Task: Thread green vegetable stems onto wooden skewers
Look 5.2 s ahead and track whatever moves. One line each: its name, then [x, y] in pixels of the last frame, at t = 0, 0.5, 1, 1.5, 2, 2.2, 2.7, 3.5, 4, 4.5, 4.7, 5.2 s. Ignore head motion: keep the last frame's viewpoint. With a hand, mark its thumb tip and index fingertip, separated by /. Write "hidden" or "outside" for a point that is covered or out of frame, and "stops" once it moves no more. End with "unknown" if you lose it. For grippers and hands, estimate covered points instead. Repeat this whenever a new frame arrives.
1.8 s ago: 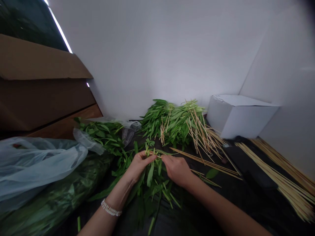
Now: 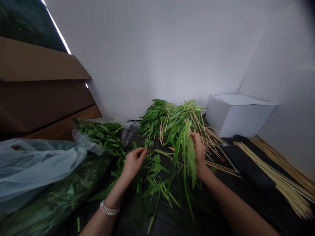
wooden skewer loaded with leafy greens: [188, 138] [180, 143] [157, 157] [156, 157] [156, 158] [156, 158] [156, 158] [167, 150] [156, 155] stops
leafy green stem: hidden [145, 161] [142, 150] [146, 153] [148, 155] [148, 155] [150, 156] hidden hidden hidden hidden hidden
leafy green stem: hidden hidden hidden hidden hidden hidden hidden [147, 159] [145, 151] [145, 159] stops
left hand: [148, 152]/[149, 152] [147, 156]/[147, 156] [144, 146]/[145, 144] [148, 149]/[148, 147] [149, 150]/[149, 147] [149, 150]/[149, 147] [150, 151]/[151, 151] [148, 158]/[152, 155] [146, 148]/[146, 144] [147, 149]/[148, 148] stops
right hand: [191, 138]/[186, 138] [187, 140]/[183, 139] [168, 155]/[162, 154] [167, 159]/[161, 156] [167, 160]/[161, 157] [167, 160]/[161, 157] [168, 159]/[161, 156] [179, 148]/[175, 151] [167, 155]/[162, 155] [165, 157]/[159, 155] stops

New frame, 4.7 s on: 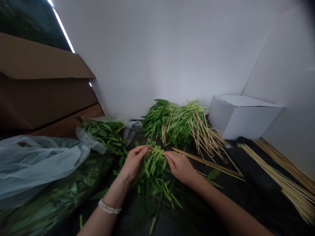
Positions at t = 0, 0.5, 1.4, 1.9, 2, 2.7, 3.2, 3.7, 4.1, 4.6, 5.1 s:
wooden skewer loaded with leafy greens: [157, 157] [158, 157] [157, 156] [143, 142] [143, 142] [167, 118] [166, 115] [166, 115] [166, 109] [166, 111] [162, 116]
left hand: [150, 148]/[149, 147] [150, 149]/[150, 147] [158, 157]/[158, 151] [136, 141]/[135, 141] [138, 142]/[137, 141] [154, 149]/[156, 149] [139, 143]/[141, 141] [174, 138]/[173, 138] [168, 119]/[168, 119] [167, 119]/[167, 120] [151, 143]/[150, 143]
right hand: [167, 157]/[162, 156] [167, 158]/[162, 157] [166, 159]/[161, 158] [176, 148]/[172, 148] [177, 147]/[174, 150] [180, 141]/[178, 143] [178, 143]/[175, 145] [173, 147]/[170, 147] [171, 148]/[169, 145] [173, 150]/[169, 148] [176, 156]/[176, 157]

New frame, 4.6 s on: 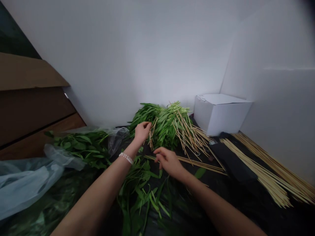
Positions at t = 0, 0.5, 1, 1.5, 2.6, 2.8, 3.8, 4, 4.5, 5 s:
wooden skewer loaded with leafy greens: [150, 115] [146, 121] stops
thin wooden skewer: hidden hidden hidden hidden hidden [180, 157] [170, 155] [165, 157] stops
handful of loose leafy greens: hidden [138, 177] [138, 177] [138, 177] [138, 177] [138, 177] [138, 177] [136, 178] [123, 169] [130, 179]
left hand: [151, 124]/[151, 124] [135, 152]/[136, 150] [135, 155]/[136, 154] [134, 155]/[136, 154] [136, 156]/[137, 155] [135, 156]/[137, 155] [133, 155]/[135, 156] [139, 165]/[137, 163] [124, 155]/[127, 150] [126, 157]/[129, 154]
right hand: [158, 155]/[154, 154] [163, 161]/[163, 162] [170, 152]/[172, 155] [180, 154]/[178, 155] [179, 154]/[176, 155] [178, 152]/[175, 151] [168, 155]/[167, 155] [163, 157]/[162, 158] stops

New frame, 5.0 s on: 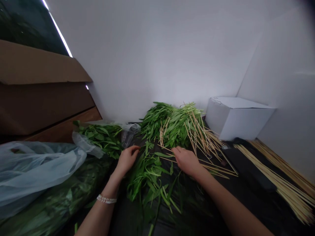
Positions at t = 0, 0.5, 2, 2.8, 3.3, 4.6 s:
thin wooden skewer: [178, 153] [174, 152] [171, 155] stops
leafy green stem: hidden [145, 157] [139, 147] [143, 148] [146, 150] [146, 151]
left hand: [139, 150]/[141, 148] [144, 159]/[145, 158] [140, 144]/[138, 140] [146, 147]/[141, 141] [148, 149]/[151, 144] [147, 148]/[147, 145]
right hand: [176, 154]/[174, 154] [174, 154]/[168, 149] [172, 158]/[164, 151] stops

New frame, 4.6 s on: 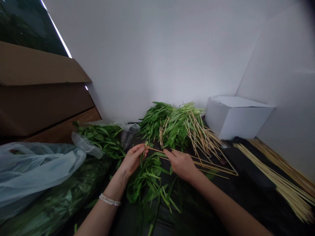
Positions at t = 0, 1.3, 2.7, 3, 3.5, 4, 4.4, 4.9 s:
thin wooden skewer: [171, 155] [170, 155] [172, 158] [174, 148] [173, 149] [170, 156] stops
leafy green stem: [145, 151] [146, 151] [157, 155] [161, 150] [160, 151] [156, 156] stops
left hand: [146, 148]/[146, 145] [148, 147]/[146, 145] [158, 155]/[158, 154] [156, 177]/[157, 167] [148, 149]/[148, 147] [145, 147]/[145, 144] stops
right hand: [172, 159]/[164, 150] [171, 159]/[163, 151] [170, 159]/[164, 153] [175, 151]/[170, 146] [174, 152]/[169, 147] [170, 159]/[164, 152] stops

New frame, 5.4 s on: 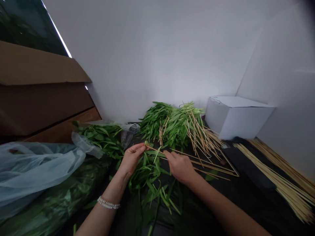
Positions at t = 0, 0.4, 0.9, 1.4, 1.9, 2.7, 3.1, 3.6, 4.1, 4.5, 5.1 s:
thin wooden skewer: [169, 156] [169, 156] [169, 157] [169, 159] [172, 150] [171, 152] [170, 155] stops
leafy green stem: [145, 152] [146, 153] [145, 153] [153, 157] [157, 151] [157, 152] [155, 156] stops
leafy green stem: hidden hidden hidden hidden [148, 164] [142, 156] [144, 154] stops
left hand: [147, 147]/[146, 144] [147, 148]/[147, 145] [147, 147]/[147, 147] [154, 153]/[154, 153] [154, 161]/[152, 163] [145, 148]/[145, 146] [147, 148]/[148, 146] [145, 147]/[144, 145] stops
right hand: [170, 159]/[164, 152] [170, 160]/[163, 153] [169, 160]/[163, 153] [168, 161]/[161, 155] [174, 153]/[169, 148] [172, 155]/[167, 151] [171, 159]/[165, 153] stops

